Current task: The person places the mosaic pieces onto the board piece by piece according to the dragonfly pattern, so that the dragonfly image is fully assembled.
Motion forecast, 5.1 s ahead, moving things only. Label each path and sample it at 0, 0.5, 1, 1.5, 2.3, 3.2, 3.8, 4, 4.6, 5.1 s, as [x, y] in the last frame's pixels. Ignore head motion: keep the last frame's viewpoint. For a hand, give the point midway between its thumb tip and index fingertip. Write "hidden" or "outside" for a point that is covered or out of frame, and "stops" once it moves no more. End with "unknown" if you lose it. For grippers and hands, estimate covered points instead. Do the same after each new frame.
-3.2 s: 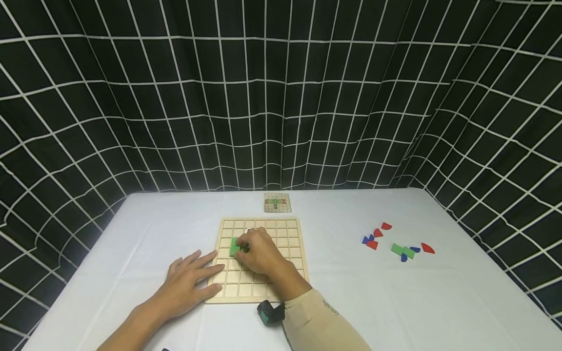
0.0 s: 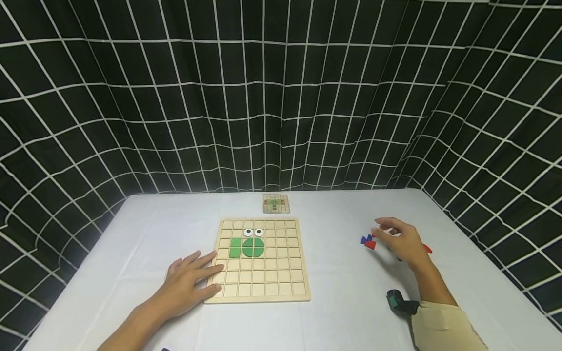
red quarter-circle tile: [371, 245] [369, 244] [370, 244] [370, 238] [350, 223] [288, 217] [247, 224] [236, 228] [225, 235] [224, 240]
right hand: [380, 227] [380, 241] [380, 246] [378, 242] [356, 227] [297, 220] [256, 228] [243, 230] [231, 237] [231, 241]

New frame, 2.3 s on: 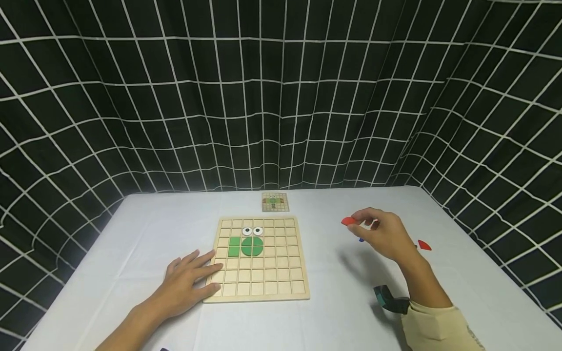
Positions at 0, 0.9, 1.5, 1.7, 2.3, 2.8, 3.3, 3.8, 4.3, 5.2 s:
red quarter-circle tile: [349, 221] [287, 215] [246, 223] [234, 227] [223, 235] [223, 240] stops
right hand: [356, 225] [295, 219] [254, 227] [242, 229] [230, 236] [230, 241] [230, 241] [229, 241] [233, 220] [305, 210]

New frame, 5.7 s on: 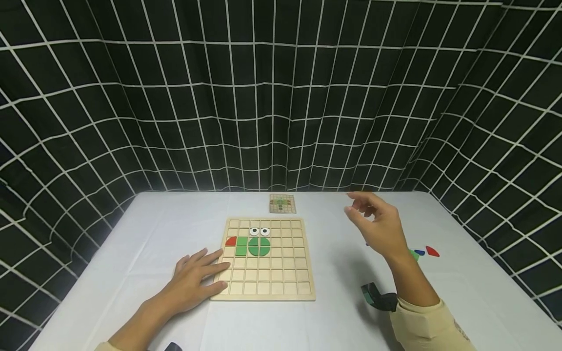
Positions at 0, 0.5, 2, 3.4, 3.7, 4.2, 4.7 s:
red quarter-circle tile: [382, 235] [382, 235] [380, 235] [366, 214] [350, 213] [313, 218] [278, 224]
right hand: [352, 203] [378, 198] [388, 236] [374, 218] [359, 217] [322, 222] [287, 227]

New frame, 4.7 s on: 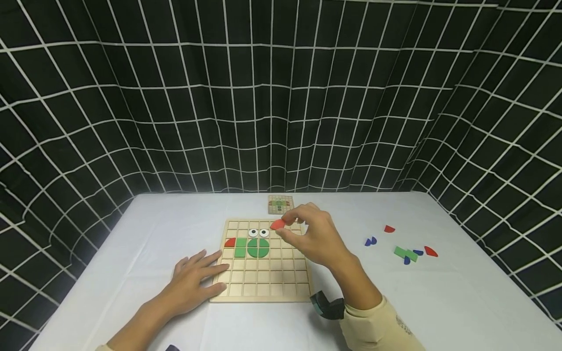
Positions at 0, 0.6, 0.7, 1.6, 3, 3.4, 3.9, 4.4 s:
red quarter-circle tile: [278, 225] [245, 232] [242, 234] [231, 245] [229, 253] stops
right hand: [286, 228] [253, 235] [249, 236] [236, 250] [249, 231] [271, 230] [303, 233] [337, 233]

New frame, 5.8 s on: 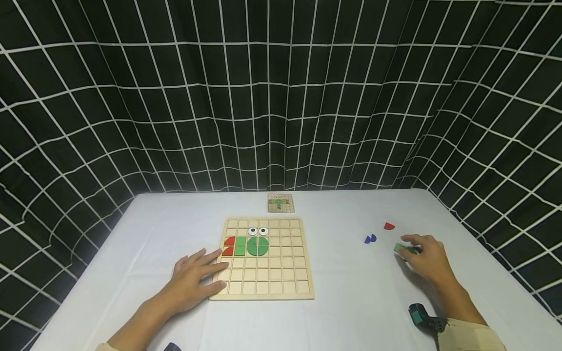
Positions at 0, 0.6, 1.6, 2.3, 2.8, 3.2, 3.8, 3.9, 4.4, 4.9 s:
green square tile: [400, 249] [398, 251] [381, 232] [350, 220] [325, 214] [297, 212] [272, 207] [271, 208] [274, 222] [274, 234]
right hand: [407, 244] [406, 251] [388, 234] [356, 222] [330, 216] [304, 214] [278, 211] [277, 211] [279, 223] [278, 234]

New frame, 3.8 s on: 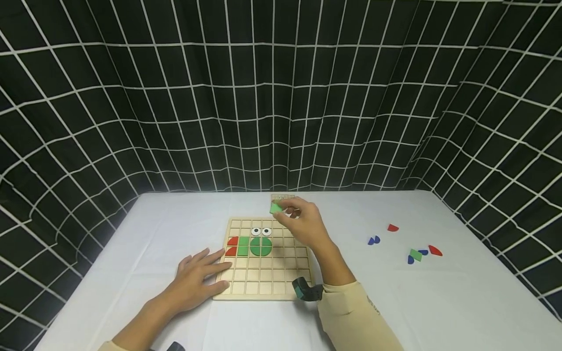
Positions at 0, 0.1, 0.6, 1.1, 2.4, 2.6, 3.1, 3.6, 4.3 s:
green square tile: [276, 208] [275, 209] [277, 222] [277, 234] [277, 241] stops
right hand: [282, 211] [281, 211] [282, 224] [281, 235] [302, 213] [316, 209] [357, 216] [416, 217] [430, 242]

